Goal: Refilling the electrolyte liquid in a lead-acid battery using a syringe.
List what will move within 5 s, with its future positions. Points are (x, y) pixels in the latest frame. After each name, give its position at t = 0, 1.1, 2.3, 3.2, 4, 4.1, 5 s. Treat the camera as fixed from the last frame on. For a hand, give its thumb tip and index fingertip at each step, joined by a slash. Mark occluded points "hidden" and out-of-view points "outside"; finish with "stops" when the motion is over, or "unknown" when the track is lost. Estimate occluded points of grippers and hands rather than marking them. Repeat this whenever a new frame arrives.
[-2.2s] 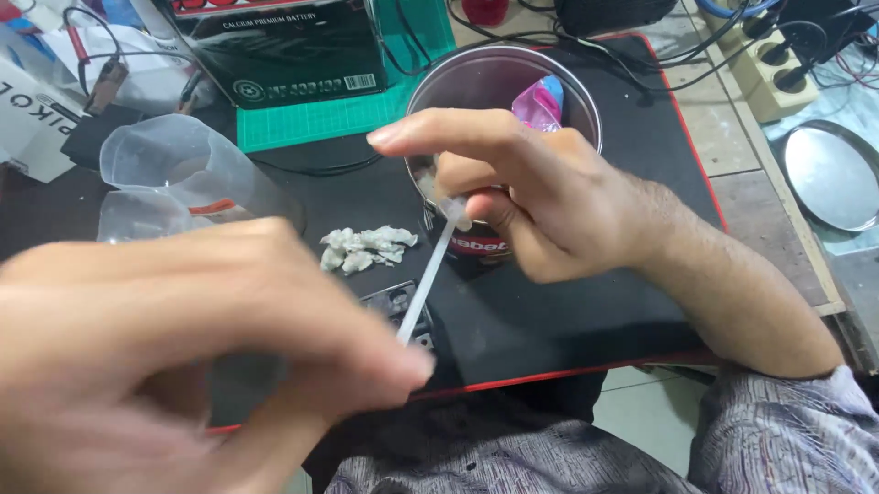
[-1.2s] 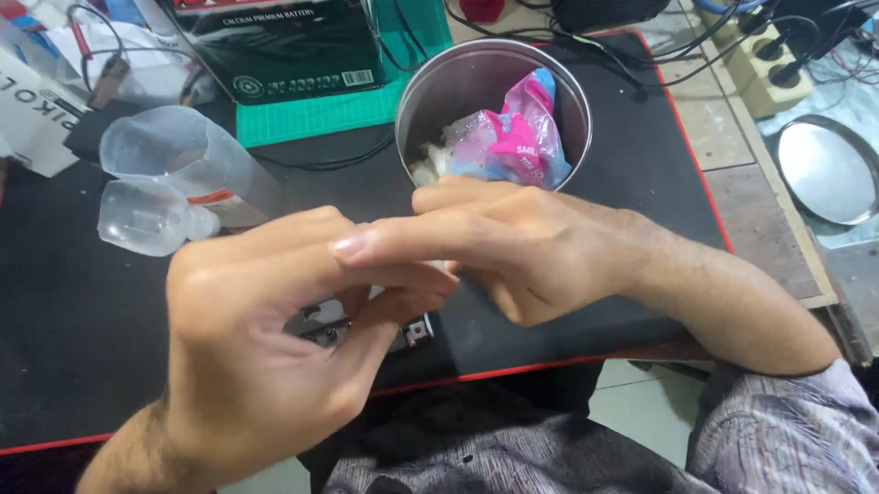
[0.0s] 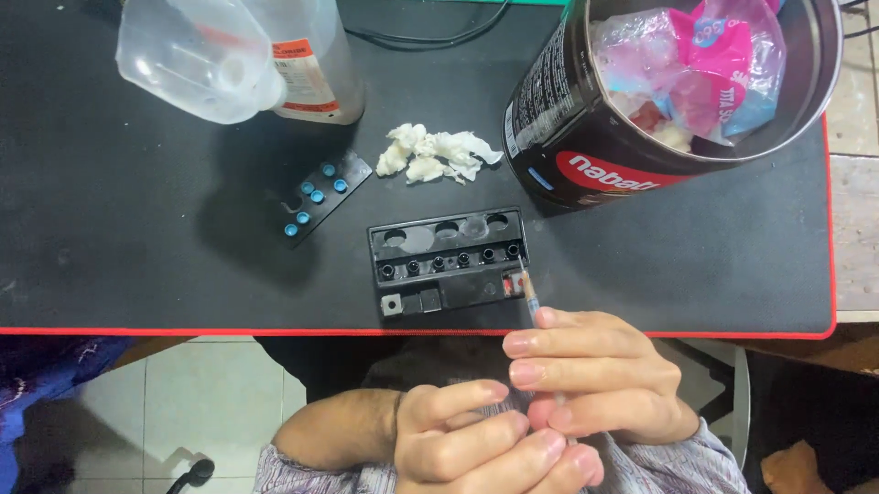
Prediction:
thin translucent plastic syringe: (543, 343) (541, 329) (542, 329) (568, 377) (542, 357) (538, 353) (556, 387)
left hand: (581, 455)/(581, 455) (576, 416)/(580, 421) (590, 404)/(585, 399) (545, 466)/(578, 469) (556, 471)/(613, 476) (559, 458)/(609, 460) (605, 460)/(628, 470)
right hand: (537, 413)/(553, 410) (536, 374)/(545, 368) (559, 368)/(533, 352) (546, 376)/(532, 345) (553, 380)/(533, 366) (547, 374)/(531, 362) (559, 376)/(520, 345)

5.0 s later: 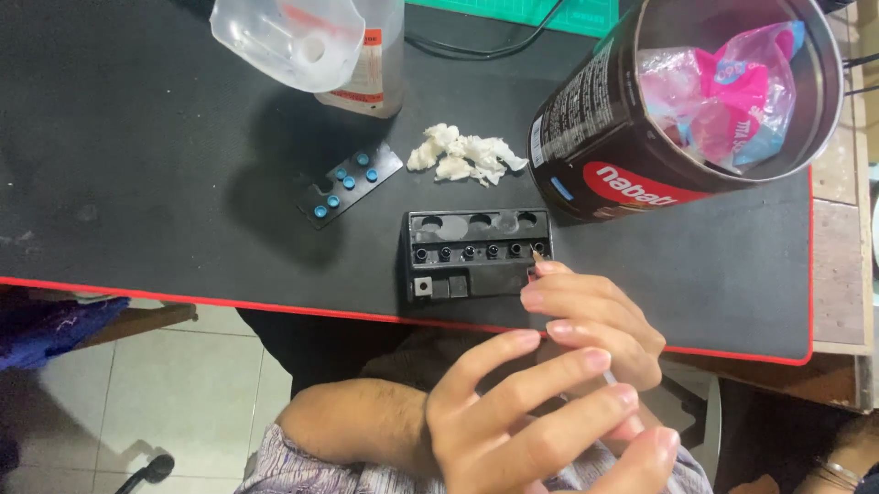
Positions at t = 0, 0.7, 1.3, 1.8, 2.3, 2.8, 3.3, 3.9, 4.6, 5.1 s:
thin translucent plastic syringe: (593, 362) outside outside outside outside outside outside outside outside outside
left hand: (644, 423)/(665, 433) (383, 268)/(362, 254) (406, 271)/(369, 222) (398, 259)/(363, 218) (391, 251)/(360, 217) (389, 247)/(363, 219) (389, 247)/(366, 221) (389, 249)/(375, 229) stops
right hand: (593, 355)/(554, 328) outside unknown

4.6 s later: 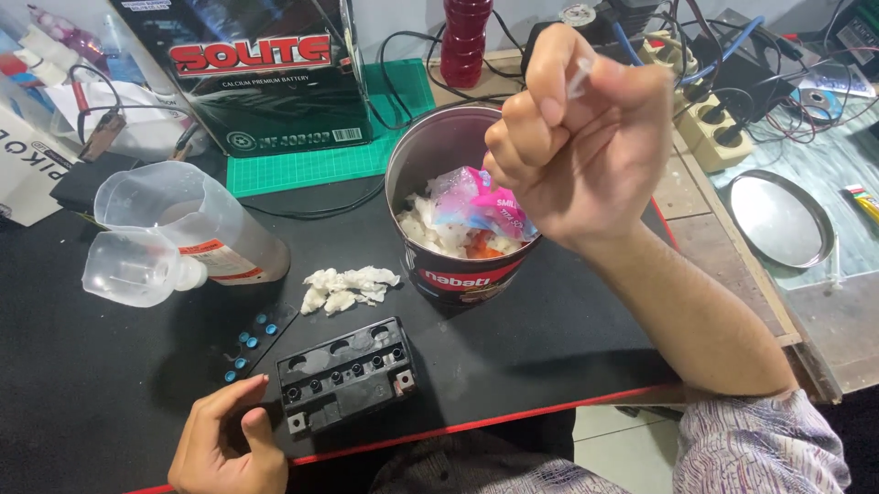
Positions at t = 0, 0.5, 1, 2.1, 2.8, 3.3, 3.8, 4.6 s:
thin translucent plastic syringe: (556, 107) (568, 129) (572, 127) (595, 88) (576, 105) (589, 112) (537, 222) (356, 323)
left hand: (255, 397)/(262, 381) (258, 394)/(261, 380) (258, 394)/(262, 381) (258, 395)/(262, 381) (258, 395)/(263, 380) (258, 399)/(262, 380) (326, 443)/(266, 367) (328, 434)/(274, 363)
right hand: (593, 75)/(558, 120) (608, 96)/(571, 120) (626, 76)/(573, 116) (679, 51)/(581, 125) (638, 56)/(564, 104) (637, 87)/(593, 109) (488, 193)/(506, 206) (364, 320)/(359, 321)

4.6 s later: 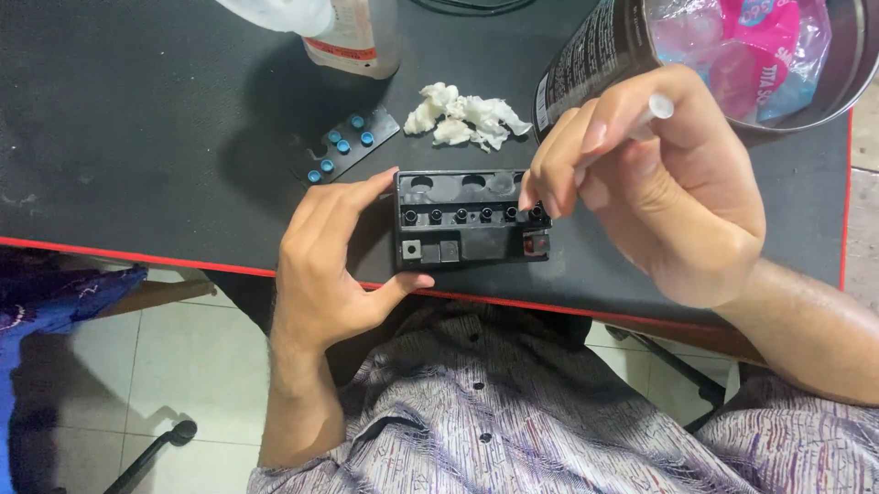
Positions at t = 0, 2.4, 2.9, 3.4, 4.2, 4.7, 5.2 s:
thin translucent plastic syringe: (604, 151) (558, 201) (563, 194) (567, 193) (560, 207) (574, 198) (574, 200)
left hand: (439, 276)/(392, 177) (544, 316)/(545, 182) (547, 312)/(548, 182) (549, 316)/(545, 189) (552, 320)/(543, 188) stops

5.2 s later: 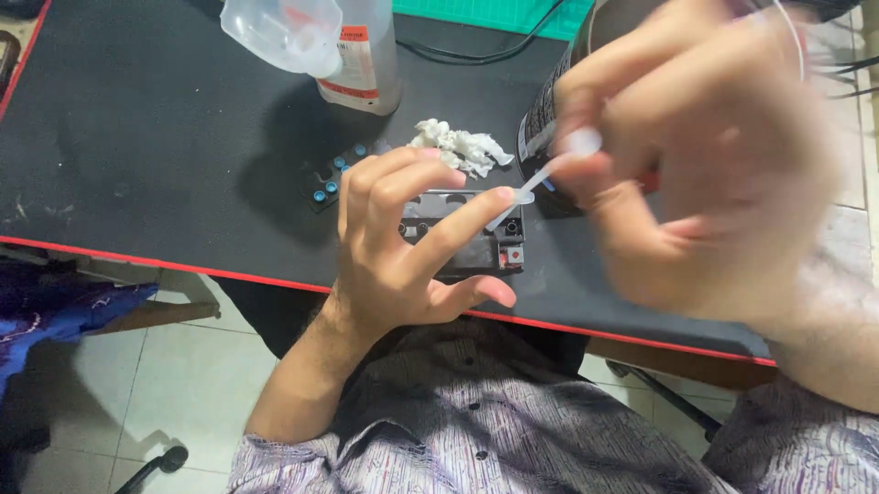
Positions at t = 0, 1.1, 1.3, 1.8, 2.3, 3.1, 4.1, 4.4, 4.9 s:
thin translucent plastic syringe: (521, 196) (523, 194) (520, 196) (520, 198) (521, 192) (523, 192) outside outside outside
left hand: (511, 301)/(503, 190) (510, 298)/(505, 189) (509, 298)/(504, 190) (508, 301)/(504, 192) (508, 298)/(504, 191) (507, 301)/(502, 191) (409, 319)/(406, 194) (411, 315)/(402, 199) (421, 311)/(405, 197)
right hand: (560, 133)/(580, 173) (556, 127)/(633, 186) (560, 133)/(599, 194) (572, 131)/(656, 203) (608, 148)/(607, 134) (576, 204)/(597, 126) unknown

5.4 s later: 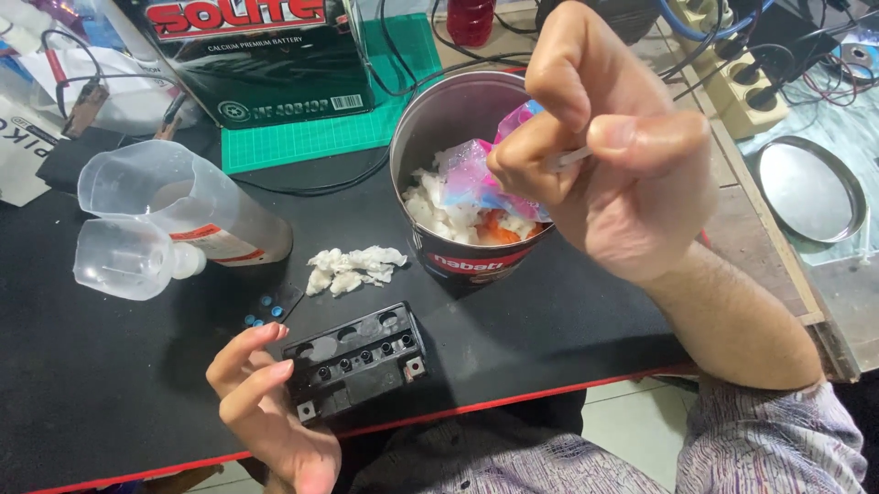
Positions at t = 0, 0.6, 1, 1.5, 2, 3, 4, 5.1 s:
thin translucent plastic syringe: (556, 162) (538, 137) (595, 147) (593, 167) (591, 165) (614, 127) (607, 150) (591, 152)
left hand: outside/(286, 369) outside/(286, 371) outside/(289, 372) outside/(291, 372) outside/(297, 370) (311, 484)/(306, 369) stops
right hand: (591, 150)/(575, 116) (570, 124)/(518, 135) (665, 136)/(587, 166) (639, 180)/(608, 167) (657, 149)/(619, 166) (688, 102)/(598, 176) (649, 152)/(636, 129) (627, 128)/(622, 130)

